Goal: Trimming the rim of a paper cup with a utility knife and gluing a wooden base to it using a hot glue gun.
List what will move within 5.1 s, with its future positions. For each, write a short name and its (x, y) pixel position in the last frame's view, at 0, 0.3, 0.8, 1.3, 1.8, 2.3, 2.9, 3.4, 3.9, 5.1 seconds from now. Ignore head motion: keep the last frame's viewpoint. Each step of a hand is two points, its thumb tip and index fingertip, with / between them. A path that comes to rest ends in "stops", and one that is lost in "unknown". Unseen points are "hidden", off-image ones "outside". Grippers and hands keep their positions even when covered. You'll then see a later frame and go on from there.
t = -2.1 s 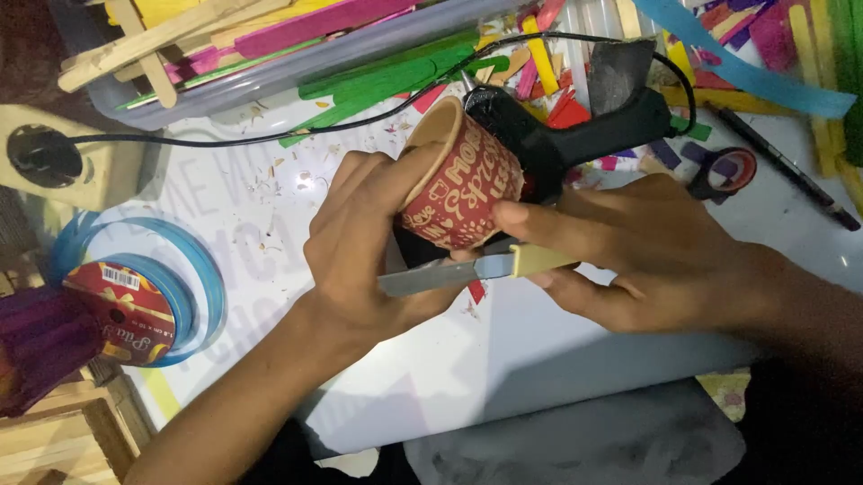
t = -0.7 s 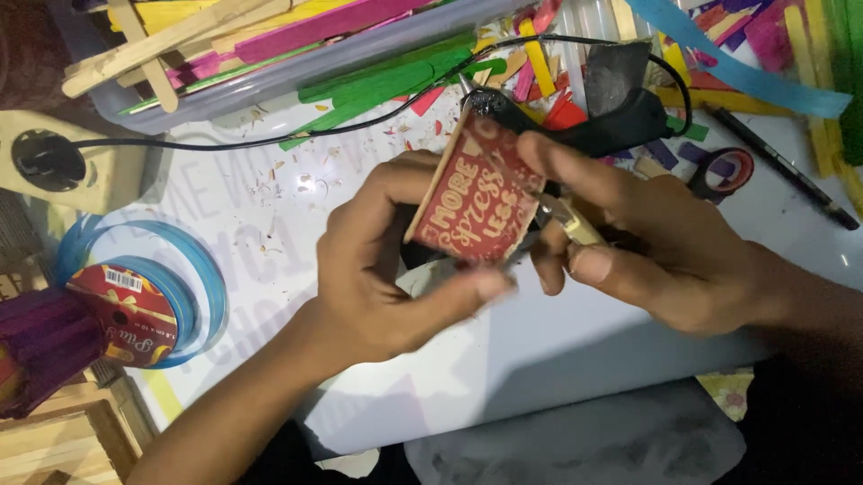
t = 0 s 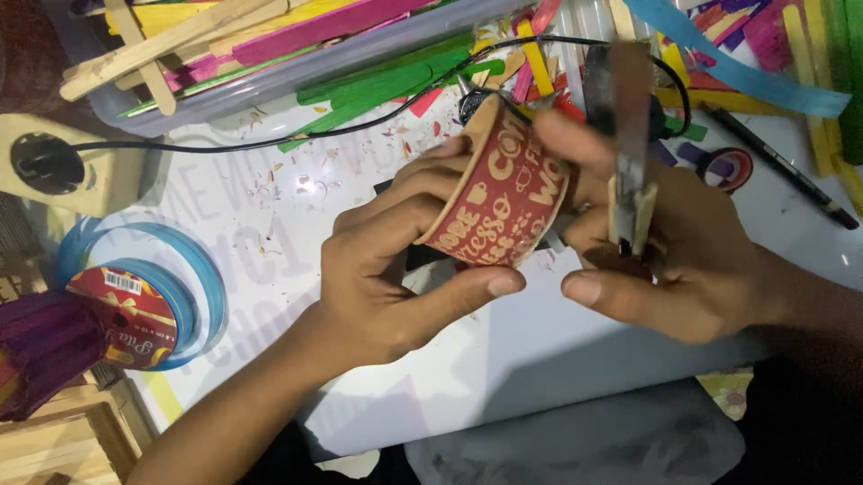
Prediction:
red printed paper cup with wooden base: (502, 186) (509, 186) (509, 183) (487, 130) (502, 169) (538, 197) (531, 212) (532, 203) (523, 205) (498, 184)
yellow utility knife: (630, 168) (640, 155) (653, 138) (653, 120) (643, 113) (754, 124) (697, 106) (761, 128) (754, 159) (727, 38)
left hand: (518, 289)/(501, 236) (510, 283)/(502, 245) (506, 273)/(496, 245) (520, 242)/(496, 182) (529, 261)/(500, 222) (528, 258)/(522, 246) (535, 271)/(534, 273) (540, 278)/(517, 244) (543, 280)/(517, 225) (439, 201)/(458, 165)
right hand: (568, 280)/(552, 122) (564, 272)/(545, 115) (569, 249)/(551, 94) (514, 207)/(561, 50) (533, 237)/(551, 109) (569, 256)/(584, 127) (600, 189)/(555, 115) (589, 215)/(588, 169) (581, 209)/(576, 176) (693, 88)/(631, 14)

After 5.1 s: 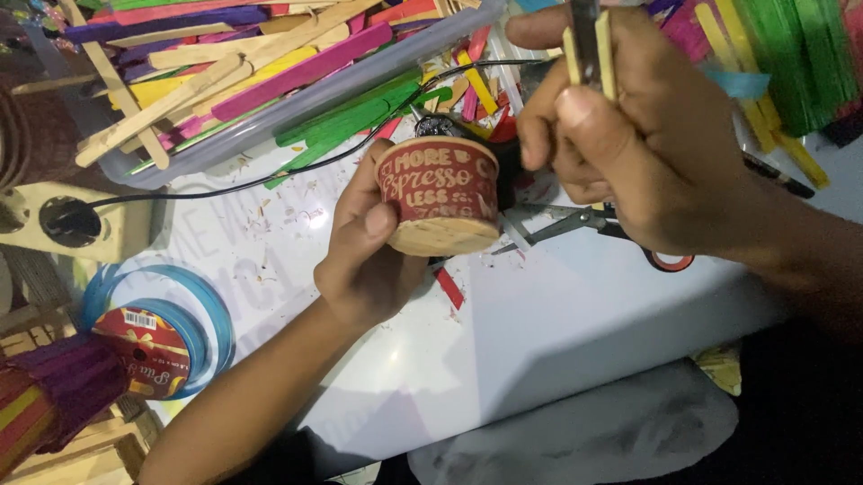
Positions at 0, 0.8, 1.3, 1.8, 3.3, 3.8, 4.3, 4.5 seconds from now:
red printed paper cup with wooden base: (440, 194) (438, 200) (400, 184) (378, 173) (242, 127) (270, 115) (384, 91) (441, 117)
yellow utility knife: (588, 54) (595, 134) (609, 84) (654, 36) (598, 141) (544, 265) (587, 54) (633, 64)
left hand: (385, 214)/(408, 182) (413, 230)/(440, 97) (298, 176)/(426, 87) (310, 176)/(413, 108) (159, 172)/(317, 120) (145, 168)/(362, 116) (309, 146)/(444, 126) (381, 174)/(469, 193)
right hand: (565, 97)/(518, 43) (520, 198)/(495, 87) (550, 122)/(514, 74) (611, 96)/(550, 87) (581, 164)/(610, 174) (577, 266)/(547, 253) (577, 111)/(598, 86) (555, 148)/(556, 58)

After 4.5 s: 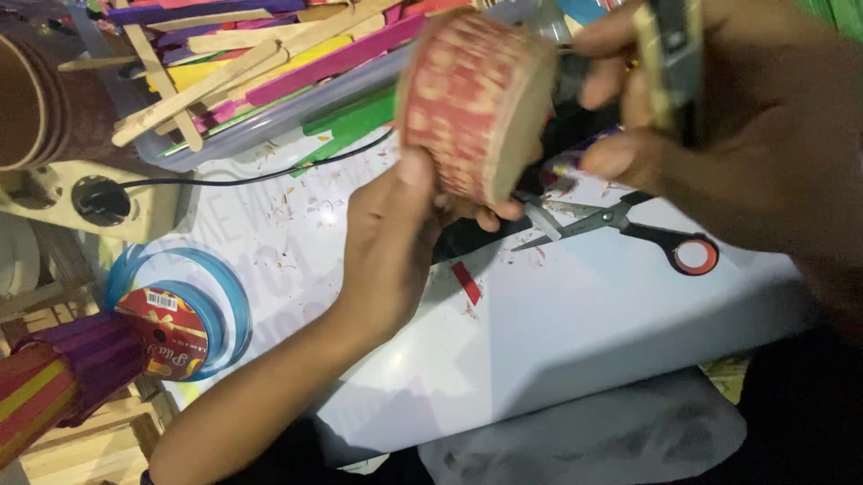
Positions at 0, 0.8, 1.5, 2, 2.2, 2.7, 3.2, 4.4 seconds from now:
red printed paper cup with wooden base: (477, 108) (504, 117) (496, 122) (491, 128) (532, 113) (517, 154) (504, 185) (507, 187)
yellow utility knife: (673, 61) (633, 65) (699, 65) (619, 76) (650, 71) (608, 94) (599, 104) (632, 105)
left hand: (416, 162)/(499, 186) (507, 216)/(434, 242) (509, 219)/(490, 119) (448, 211)/(501, 154) (462, 181)/(475, 124) (542, 250)/(487, 127) (532, 242)/(498, 168) (469, 232)/(478, 135)
right hand: (588, 144)/(592, 53) (556, 134)/(600, 71) (563, 117)/(591, 101) (568, 144)/(532, 55) (580, 132)/(568, 81) (564, 151)/(536, 124) (541, 156)/(520, 153) (548, 209)/(575, 151)

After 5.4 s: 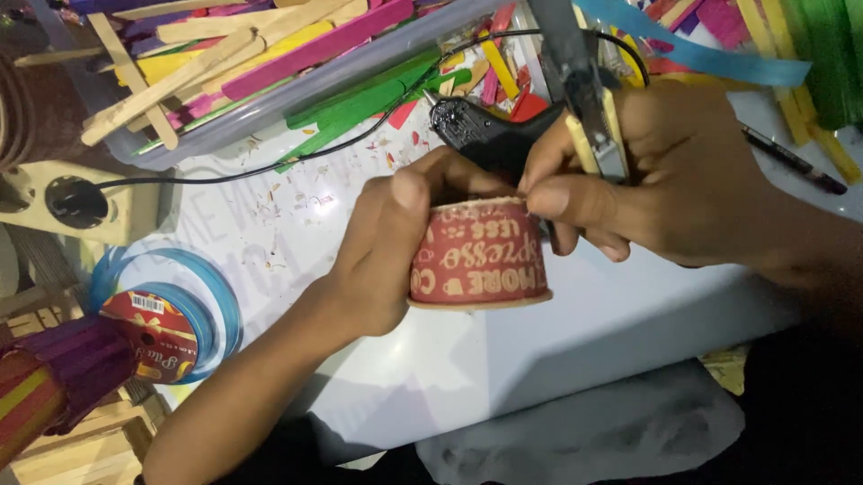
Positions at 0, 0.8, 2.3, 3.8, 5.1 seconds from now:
red printed paper cup with wooden base: (480, 253) (486, 175) (405, 146) (405, 148) (432, 159)
yellow utility knife: (588, 108) (617, 91) (572, 68) (544, 174) (521, 201)
left hand: (411, 178)/(504, 203) (430, 277)/(321, 175) (464, 190)/(423, 187) (455, 209)/(429, 197) (468, 222)/(447, 196)
right hand: (533, 188)/(530, 199) (551, 244)/(549, 117) (561, 125)/(530, 109) (548, 188)/(528, 189) (533, 204)/(499, 223)

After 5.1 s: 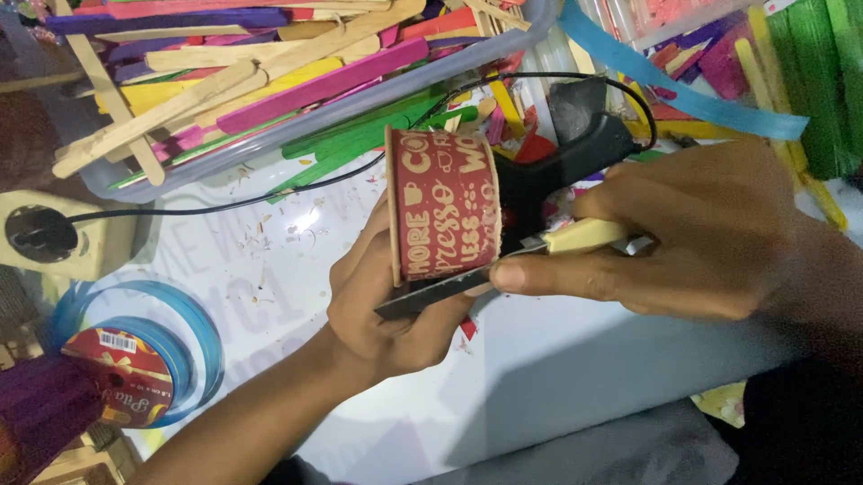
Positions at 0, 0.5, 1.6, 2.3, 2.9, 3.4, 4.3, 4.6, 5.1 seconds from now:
red printed paper cup with wooden base: (442, 205) (437, 203) (449, 202) (447, 210) (432, 211) (449, 216) (428, 218) (424, 228) (436, 231)
yellow utility knife: (533, 248) (545, 239) (526, 250) (524, 258) (551, 239) (531, 263) (540, 247) (528, 258) (525, 269)
left hand: (480, 272)/(457, 244) (471, 279)/(449, 250) (485, 275)/(464, 237) (485, 285)/(460, 246) (470, 300)/(430, 254) (482, 302)/(449, 258) (487, 288)/(453, 265) (484, 303)/(449, 282) (493, 301)/(461, 277)
right hand: (543, 249)/(512, 273) (586, 231)/(527, 261) (524, 266)/(511, 271) (532, 274)/(555, 216) (563, 260)/(601, 213) (547, 289)/(566, 222) (549, 257)/(592, 223) (536, 276)/(579, 245) (538, 294)/(590, 253)

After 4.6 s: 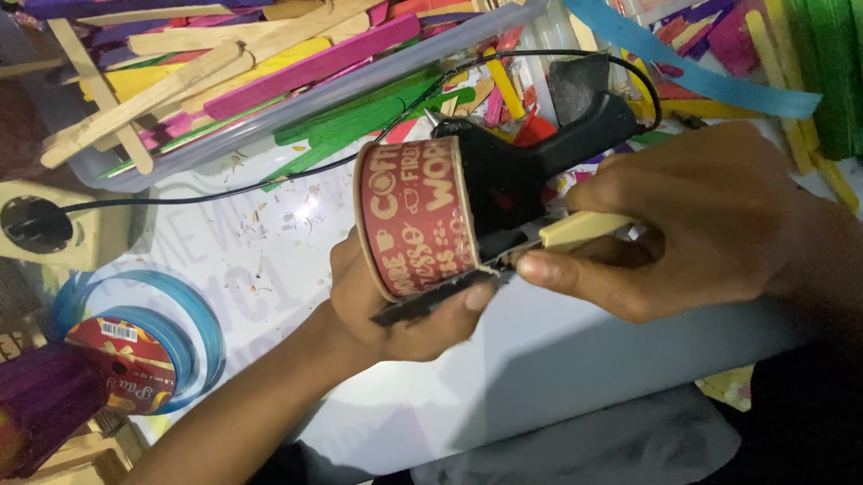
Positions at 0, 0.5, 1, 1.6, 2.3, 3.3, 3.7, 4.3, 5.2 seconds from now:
red printed paper cup with wooden base: (417, 216) (431, 218) (426, 222) (420, 218) (417, 211) (423, 223) (425, 222) (433, 217) (394, 229)
yellow utility knife: (526, 245) (523, 256) (527, 256) (540, 241) (532, 241) (535, 246) (545, 240) (520, 255) (624, 186)
left hand: (479, 292)/(444, 270) (490, 290)/(457, 265) (486, 292)/(447, 265) (476, 291)/(411, 242) (481, 285)/(415, 228) (478, 299)/(423, 279) (479, 299)/(418, 260) (489, 289)/(447, 263) (457, 316)/(389, 258)
right hand: (535, 263)/(579, 231) (537, 282)/(590, 239) (536, 277)/(594, 233) (547, 251)/(633, 239) (541, 249)/(666, 244) (537, 257)/(636, 252) (553, 257)/(624, 233) (526, 272)/(591, 231) (635, 201)/(671, 196)

